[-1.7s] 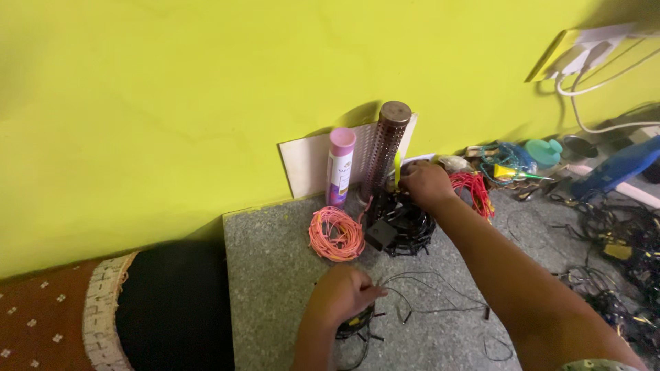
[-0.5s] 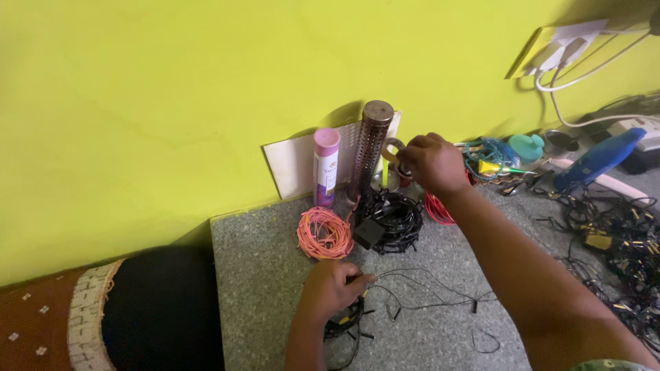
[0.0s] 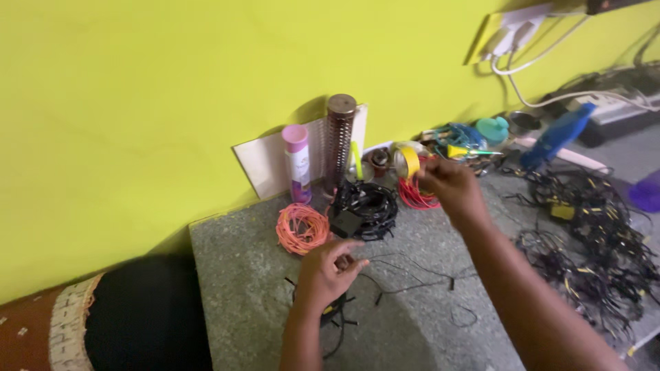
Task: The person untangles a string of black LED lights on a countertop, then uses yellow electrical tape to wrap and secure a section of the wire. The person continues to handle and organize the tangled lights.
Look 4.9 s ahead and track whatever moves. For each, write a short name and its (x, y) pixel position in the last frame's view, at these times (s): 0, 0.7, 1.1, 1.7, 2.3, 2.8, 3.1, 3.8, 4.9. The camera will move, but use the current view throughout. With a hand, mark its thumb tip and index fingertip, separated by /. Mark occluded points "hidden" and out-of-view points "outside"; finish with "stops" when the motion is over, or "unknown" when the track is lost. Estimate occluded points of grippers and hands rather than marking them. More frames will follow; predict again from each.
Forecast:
yellow electrical tape roll: (406, 162) (445, 277) (447, 280) (450, 282) (448, 284) (450, 279) (454, 279) (458, 282) (438, 283)
left hand: (367, 264)/(359, 246) (453, 314)/(449, 262) (453, 301)/(453, 280) (450, 300)/(444, 270) (433, 297)/(442, 261) (442, 300)/(445, 274) (447, 298)/(446, 286) (452, 301)/(457, 294) (439, 301)/(459, 285)
right hand: (418, 174)/(419, 173) (451, 292)/(448, 288) (450, 299)/(452, 294) (455, 298)/(454, 295) (464, 294)/(467, 265) (442, 302)/(470, 267) (447, 302)/(477, 265) (462, 300)/(462, 266) (441, 301)/(436, 270)

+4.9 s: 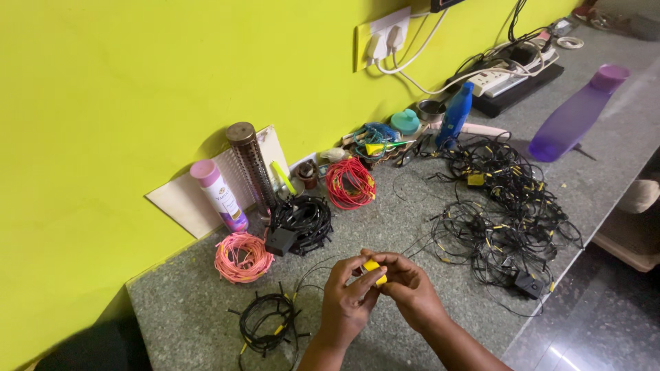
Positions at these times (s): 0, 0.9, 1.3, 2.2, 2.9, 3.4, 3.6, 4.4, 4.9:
left hand: (377, 288)/(384, 267) (376, 286)/(380, 265) (376, 287)/(379, 263) (373, 278)/(358, 254) (376, 282)/(364, 250) (377, 285)/(367, 254) (378, 283)/(365, 253) (375, 280)/(359, 251) (378, 288)/(367, 258)
right hand: (385, 288)/(374, 261) (385, 283)/(370, 257) (387, 282)/(371, 257) (383, 278)/(385, 264) (385, 273)/(385, 269) (389, 273)/(388, 270) (386, 273)/(388, 270) (384, 272)/(384, 265) (387, 280)/(388, 273)

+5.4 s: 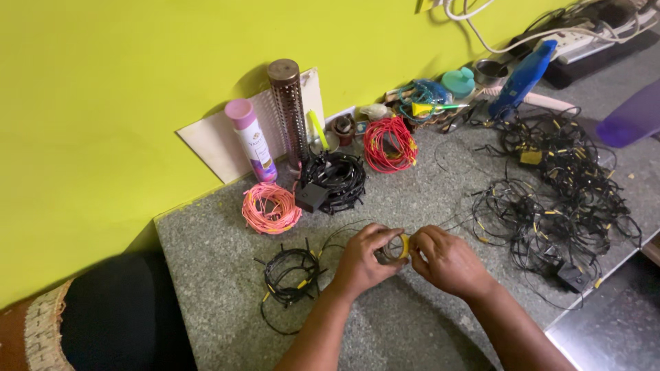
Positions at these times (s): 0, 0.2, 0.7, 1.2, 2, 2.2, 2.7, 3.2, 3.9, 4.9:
yellow electrical tape roll: (398, 246) (391, 238) (390, 235) (392, 240) (399, 242) (395, 242) (391, 238) (392, 241) (392, 239) (400, 252)
left hand: (405, 261)/(404, 229) (403, 253)/(393, 220) (393, 247)/(390, 228) (399, 247)/(407, 243) (405, 243)/(405, 232) (397, 242)/(399, 235) (398, 241)/(395, 234) (408, 250)/(399, 235) (409, 253)/(397, 236) (406, 263)/(401, 240)
right hand: (413, 254)/(414, 244) (418, 242)/(419, 236) (409, 248)/(404, 244) (409, 247)/(405, 250) (413, 245)/(412, 248) (413, 246)/(411, 248) (413, 243)/(408, 240) (413, 243)/(413, 243) (416, 242)/(409, 234) (423, 236)/(423, 233)

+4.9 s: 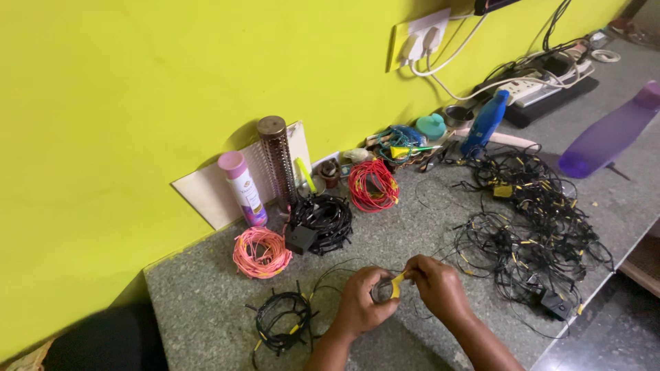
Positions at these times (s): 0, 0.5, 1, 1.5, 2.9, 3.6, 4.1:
yellow electrical tape roll: (389, 289) (392, 300) (390, 303) (388, 299) (389, 300) (380, 284) (385, 281)
left hand: (395, 299)/(389, 276) (397, 314)/(404, 288) (394, 320)/(405, 294) (392, 313)/(398, 288) (383, 310)/(394, 288) (387, 299)/(387, 270) (395, 295)/(391, 265)
right hand: (410, 271)/(410, 268) (408, 283)/(409, 282) (408, 273)/(403, 266) (421, 168)/(419, 163) (444, 163)/(442, 156) (423, 267)/(419, 261) (406, 289)/(407, 284)

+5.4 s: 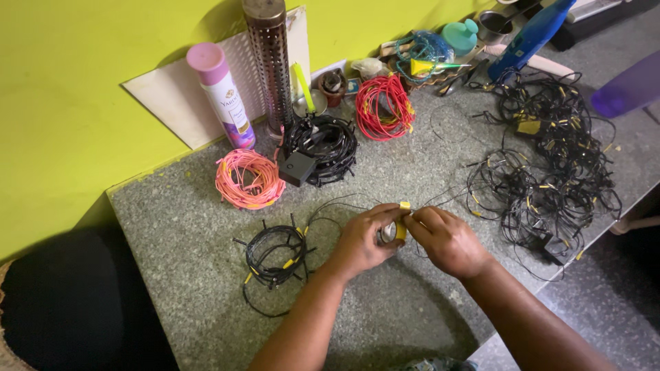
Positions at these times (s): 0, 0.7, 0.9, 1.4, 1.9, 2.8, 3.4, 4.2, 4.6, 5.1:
yellow electrical tape roll: (394, 232) (399, 238) (402, 237) (399, 234) (401, 238) (402, 236) (403, 236) (400, 236) (404, 243) (398, 236)
small razor blade: (408, 214) (414, 221) (415, 223) (414, 225) (412, 221) (414, 221) (426, 221) (422, 220) (415, 224) (426, 219)
left hand: (403, 243)/(406, 210) (404, 250)/(415, 219) (407, 254)/(415, 217) (406, 252)/(411, 210) (406, 253)/(413, 217) (406, 259)/(411, 212) (404, 259)/(411, 212) (401, 260)/(408, 209) (403, 265)/(413, 214) (397, 262)/(405, 205)
right hand: (421, 235)/(408, 219) (429, 242)/(416, 226) (439, 239)/(423, 224) (429, 240)/(420, 227) (434, 237)/(419, 221) (428, 235)/(419, 224) (437, 232)/(429, 222) (434, 232)/(427, 224) (428, 235)/(420, 227) (436, 232)/(428, 224)

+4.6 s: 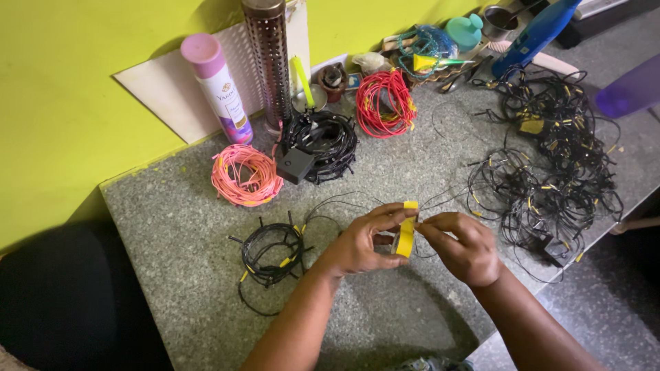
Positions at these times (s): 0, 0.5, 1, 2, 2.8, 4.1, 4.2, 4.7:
small razor blade: (415, 223) (425, 217) (412, 218) (408, 216) (414, 216) (410, 219) (410, 216) (444, 172)
small piece of yellow tape: hidden hidden hidden hidden (403, 198) (404, 201) (405, 202) (390, 188)
left hand: (401, 264)/(413, 212) (396, 261)/(404, 203) (401, 266)/(413, 210) (399, 264)/(410, 210) (398, 268)/(408, 204) (398, 265)/(409, 208) (399, 270)/(411, 207) (397, 260)/(396, 190)
right hand: (428, 233)/(419, 225) (436, 231)/(428, 222) (427, 232)/(417, 222) (426, 232)/(412, 219) (431, 228)/(424, 220) (428, 230)/(419, 223) (427, 231)/(414, 222) (450, 171)/(455, 164)

